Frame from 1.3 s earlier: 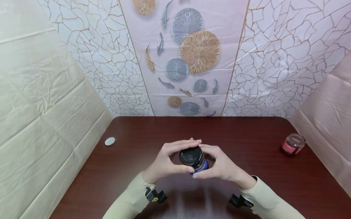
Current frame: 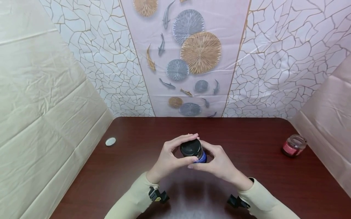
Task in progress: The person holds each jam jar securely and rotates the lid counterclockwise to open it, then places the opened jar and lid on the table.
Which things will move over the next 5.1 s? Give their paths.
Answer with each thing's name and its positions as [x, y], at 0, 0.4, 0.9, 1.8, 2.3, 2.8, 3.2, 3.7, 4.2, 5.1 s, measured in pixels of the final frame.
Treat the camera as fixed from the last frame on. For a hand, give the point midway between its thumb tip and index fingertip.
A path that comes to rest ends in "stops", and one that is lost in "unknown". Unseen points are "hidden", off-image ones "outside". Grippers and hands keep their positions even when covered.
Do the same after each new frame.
glass jam jar with blue label: [200, 156] [199, 154] [198, 153] [199, 149] [198, 147] [198, 147] [198, 160] [196, 169] [197, 164] [197, 157]
black jar lid: [190, 148] [190, 146] [189, 145] [190, 140] [189, 138] [189, 139] [190, 150] [187, 159] [186, 156] [189, 147]
left hand: [200, 147] [199, 145] [199, 142] [200, 137] [199, 135] [199, 136] [201, 148] [202, 163] [201, 160] [198, 145]
right hand: [192, 154] [192, 153] [191, 150] [193, 144] [192, 143] [192, 143] [194, 160] [192, 168] [190, 165] [191, 154]

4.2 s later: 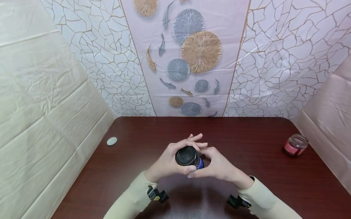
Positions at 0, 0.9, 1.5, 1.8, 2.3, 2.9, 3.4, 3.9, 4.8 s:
glass jam jar with blue label: [197, 164] [196, 156] [195, 158] [194, 156] [197, 154] [195, 160] [197, 155] [198, 153] [196, 160]
black jar lid: [186, 156] [188, 146] [186, 148] [186, 146] [188, 145] [186, 152] [187, 147] [188, 145] [187, 153]
left hand: [200, 159] [197, 144] [191, 148] [191, 146] [194, 144] [192, 152] [193, 147] [194, 145] [192, 155]
right hand: [190, 164] [191, 154] [189, 156] [188, 155] [190, 153] [190, 159] [191, 154] [191, 152] [191, 159]

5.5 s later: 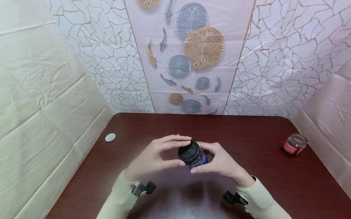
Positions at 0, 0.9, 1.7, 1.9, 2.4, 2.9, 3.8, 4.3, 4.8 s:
black jar lid: [189, 151] [184, 157] [188, 157] stops
left hand: [190, 153] [197, 158] [193, 157] [191, 155] [191, 153] [196, 158] [194, 160] [194, 157] [199, 157]
right hand: [193, 157] [189, 163] [193, 165] [193, 164] [193, 164] [191, 166] [194, 165] stops

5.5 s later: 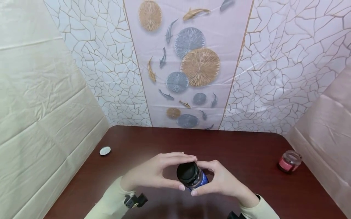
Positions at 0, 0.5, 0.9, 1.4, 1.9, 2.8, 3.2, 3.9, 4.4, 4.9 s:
left hand: [193, 173] [189, 171] [190, 175] [196, 179] [203, 178] [197, 177] [194, 174] [191, 170] [194, 175] [199, 181]
right hand: [193, 179] [192, 180] [191, 183] [190, 186] [190, 185] [195, 183] [195, 183] [195, 180] [193, 184] [191, 186]

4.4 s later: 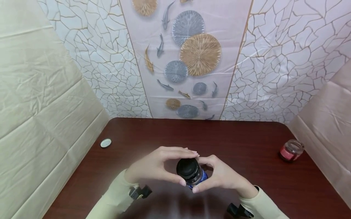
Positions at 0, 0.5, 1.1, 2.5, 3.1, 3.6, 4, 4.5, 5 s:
left hand: [194, 169] [199, 175] [196, 172] [189, 168] [189, 167] [192, 169] [195, 171] [198, 168] [201, 168]

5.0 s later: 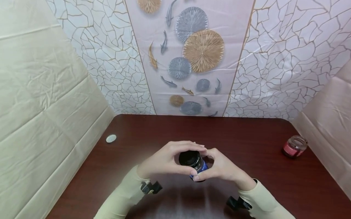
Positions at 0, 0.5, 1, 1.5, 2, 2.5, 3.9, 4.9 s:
glass jam jar with blue label: [199, 166] [200, 169] [199, 169] [201, 163] [206, 157] [211, 152] [236, 143] [255, 141]
black jar lid: [189, 158] [191, 160] [189, 159] [186, 154] [182, 152] [180, 152] [176, 151] [175, 151]
left hand: [203, 162] [199, 163] [197, 163] [194, 156] [191, 154] [188, 153] [185, 153] [183, 151]
right hand: [195, 169] [196, 169] [196, 169] [198, 163] [204, 158] [210, 151] [234, 140] [253, 139]

